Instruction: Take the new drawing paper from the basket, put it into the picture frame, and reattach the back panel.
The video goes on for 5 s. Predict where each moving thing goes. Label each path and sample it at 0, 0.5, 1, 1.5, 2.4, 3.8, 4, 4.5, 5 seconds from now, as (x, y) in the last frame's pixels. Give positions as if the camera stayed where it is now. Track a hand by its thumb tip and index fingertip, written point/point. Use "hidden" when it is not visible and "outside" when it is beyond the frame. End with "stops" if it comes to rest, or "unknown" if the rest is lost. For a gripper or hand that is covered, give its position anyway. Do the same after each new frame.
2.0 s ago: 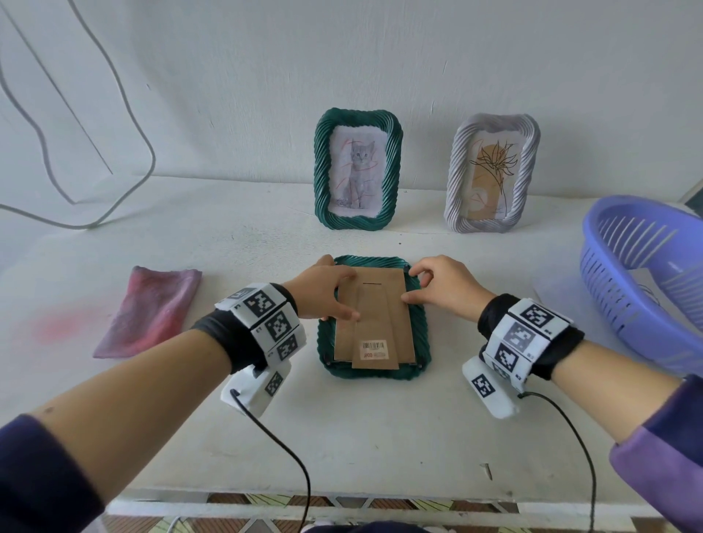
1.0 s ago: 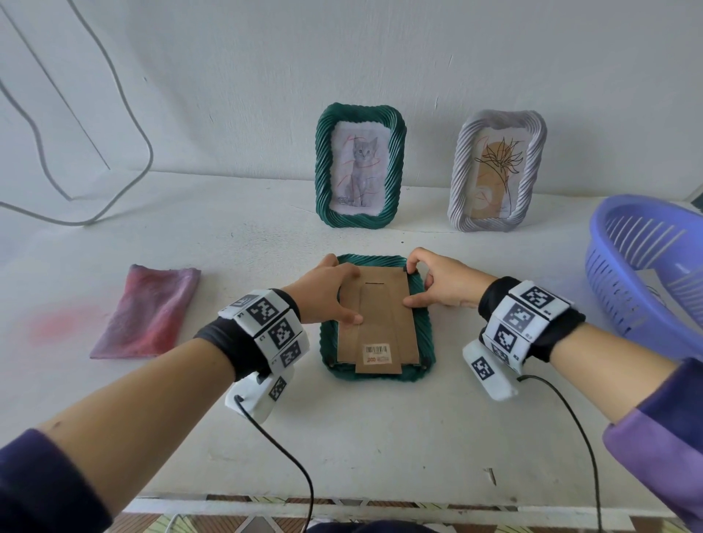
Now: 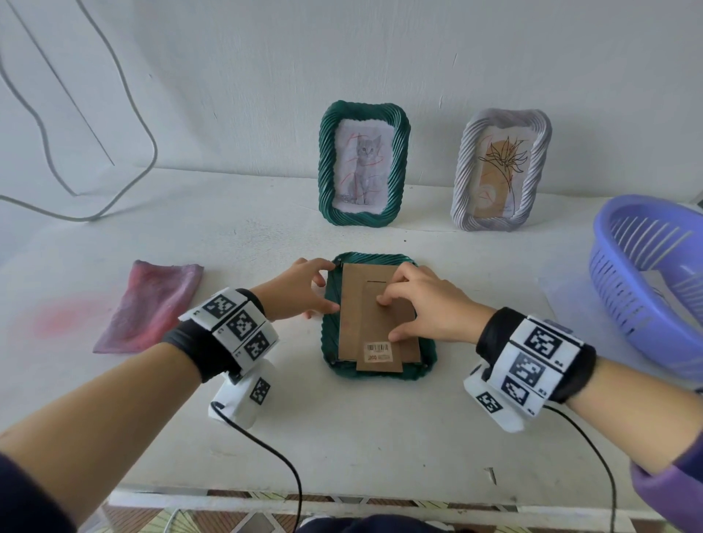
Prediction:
left hand: (339, 307)/(336, 266) (339, 315)/(345, 268) (338, 315)/(342, 265) (345, 314)/(347, 263) (389, 354)/(384, 289) (375, 352)/(378, 295) (336, 337)/(351, 312) (305, 342)/(330, 352) (307, 358)/(334, 356)
right hand: (383, 338)/(376, 301) (383, 339)/(377, 305) (383, 339)/(377, 304) (390, 330)/(381, 298) (448, 364)/(425, 361) (411, 371)/(386, 337) (403, 363)/(386, 342) stops

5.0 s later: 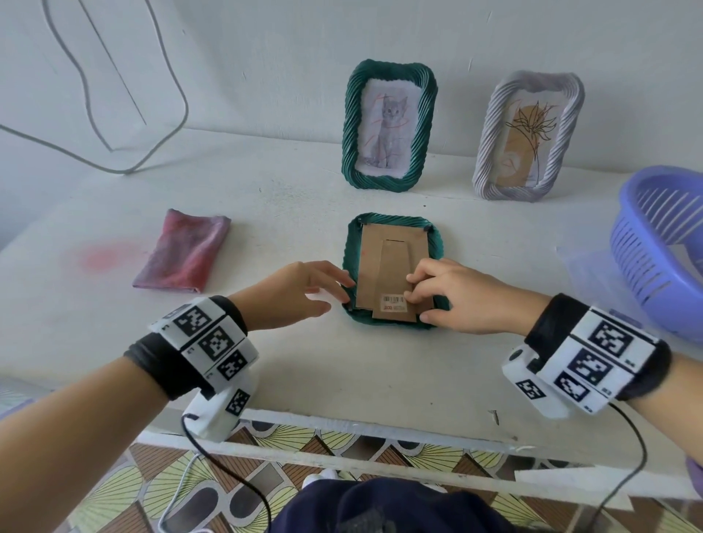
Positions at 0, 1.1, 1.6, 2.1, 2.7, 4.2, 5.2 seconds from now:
green picture frame with leaf drawing: (393, 270) (393, 270) (393, 268) (393, 268) (395, 270) (307, 251) (350, 272)
left hand: (326, 304)/(351, 303) (331, 312)/(354, 304) (329, 314)/(356, 304) (325, 318)/(356, 311) (345, 267)/(385, 256) (285, 236)/(269, 204) (283, 240)/(282, 210)
right hand: (415, 314)/(402, 300) (397, 338)/(369, 291) (383, 334)/(354, 296) (384, 330)/(353, 295) (429, 279)/(433, 239) (360, 264)/(367, 217) (382, 302)/(386, 235)

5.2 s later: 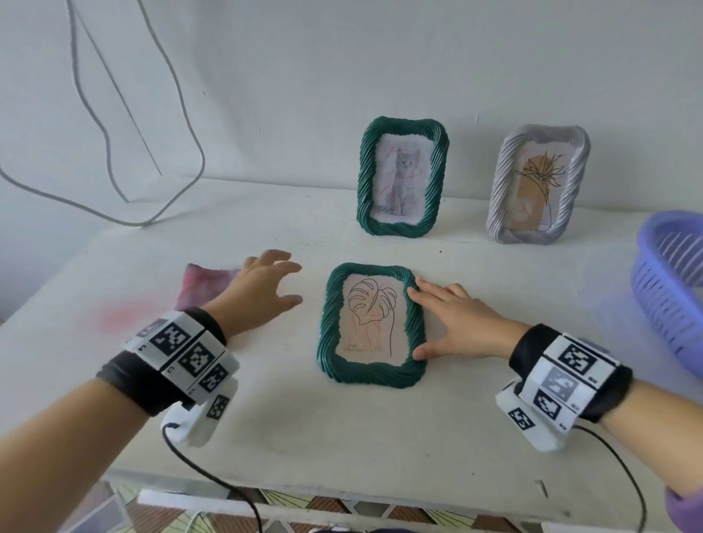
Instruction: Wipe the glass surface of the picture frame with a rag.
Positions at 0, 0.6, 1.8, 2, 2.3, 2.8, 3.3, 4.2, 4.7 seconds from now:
pink and purple rag: (203, 286) (221, 289) (235, 277) (266, 255) (335, 264) (375, 285) (385, 283) (362, 303) (357, 313)
left hand: (304, 295)/(302, 263) (246, 314)/(241, 268) (233, 281)/(259, 266) (264, 259)/(288, 247) (333, 274)/(357, 263) (376, 294)/(388, 301) (381, 292)/(386, 303) (359, 310)/(377, 314) (352, 317)/(369, 324)
right hand: (408, 357)/(406, 285) (403, 358)/(400, 282) (398, 359)/(403, 279) (398, 355)/(404, 277) (394, 361)/(403, 281) stops

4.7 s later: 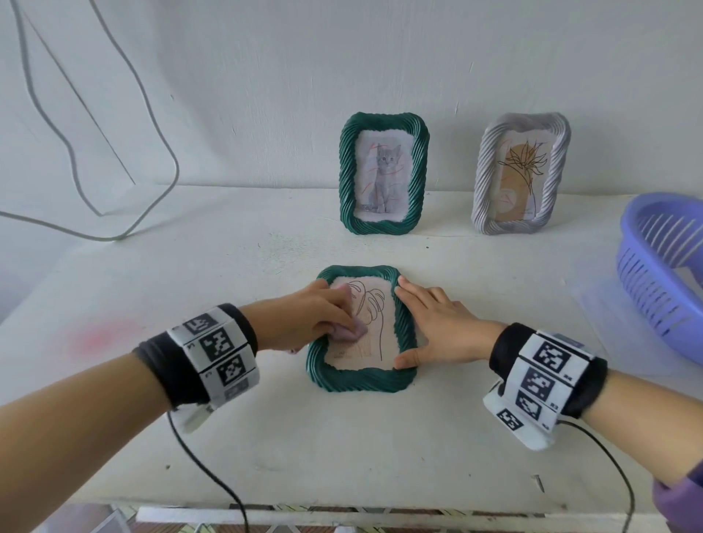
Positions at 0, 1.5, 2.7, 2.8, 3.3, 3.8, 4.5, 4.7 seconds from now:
pink and purple rag: (346, 319) (364, 327) (347, 328) (354, 356) (342, 352) (349, 297) (261, 326) (218, 327)
left hand: (341, 323)/(360, 329) (362, 329)/(377, 335) (354, 326)/(358, 337) (362, 358)/(366, 371) (331, 351)/(349, 363) (344, 288)/(358, 299) (293, 317)/(307, 312) (248, 317)/(261, 316)

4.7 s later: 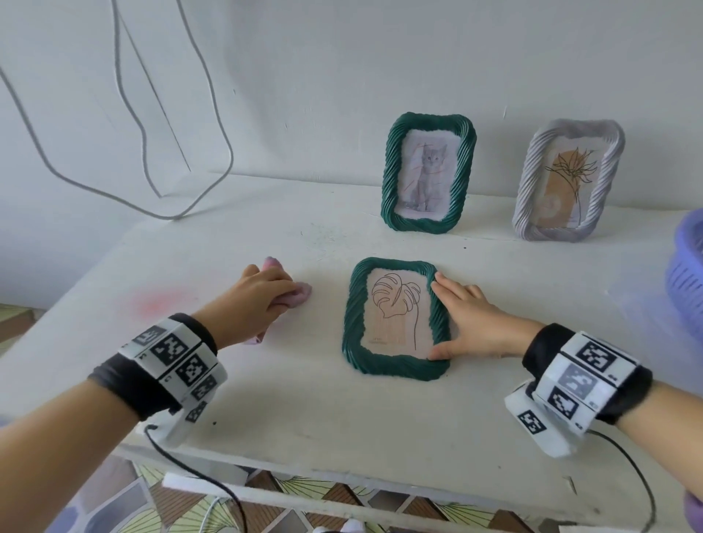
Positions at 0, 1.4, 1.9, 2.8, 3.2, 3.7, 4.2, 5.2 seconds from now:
green picture frame with leaf drawing: (397, 318) (398, 316) (367, 287) (316, 253) (328, 227) (335, 230) (336, 227) (357, 233)
pink and purple rag: (283, 290) (184, 310) stops
left hand: (292, 296)/(303, 297) (365, 318)/(360, 289) (371, 248)/(365, 228) (256, 267)/(267, 247) (273, 262)/(275, 237) (282, 266)/(283, 238) (300, 261)/(299, 231) (354, 278)/(329, 227)
right hand: (422, 357)/(431, 276) (449, 306)/(444, 289) (403, 248)/(391, 241) (381, 256)/(364, 249) (376, 262)/(362, 235) (392, 240)/(374, 216) (366, 252)/(384, 204) (345, 246)/(341, 179)

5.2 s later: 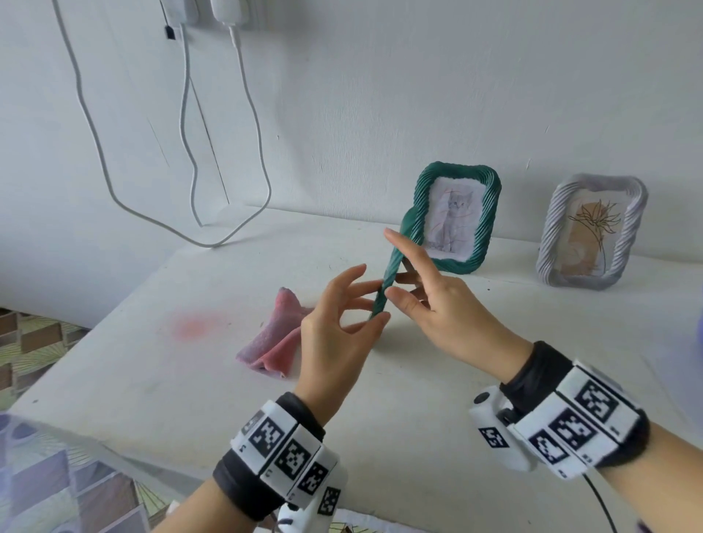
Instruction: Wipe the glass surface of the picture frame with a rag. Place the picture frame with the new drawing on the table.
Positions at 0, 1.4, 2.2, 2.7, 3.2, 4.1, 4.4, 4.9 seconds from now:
green picture frame with leaf drawing: (392, 273) (350, 215) (326, 189) (328, 193) stops
left hand: (388, 315)/(368, 266) (307, 233)/(311, 181) (296, 203)/(295, 167) (299, 210)/(295, 174) (302, 216)/(294, 182) (382, 186)/(379, 161) (419, 224)/(411, 185) (407, 212)/(412, 175)
right hand: (382, 285)/(382, 224) (378, 241)/(365, 172) (347, 208)/(338, 162) (350, 215)/(340, 166) (352, 223)/(344, 176) (485, 203)/(486, 167) (487, 246)/(488, 203) (471, 231)/(481, 184)

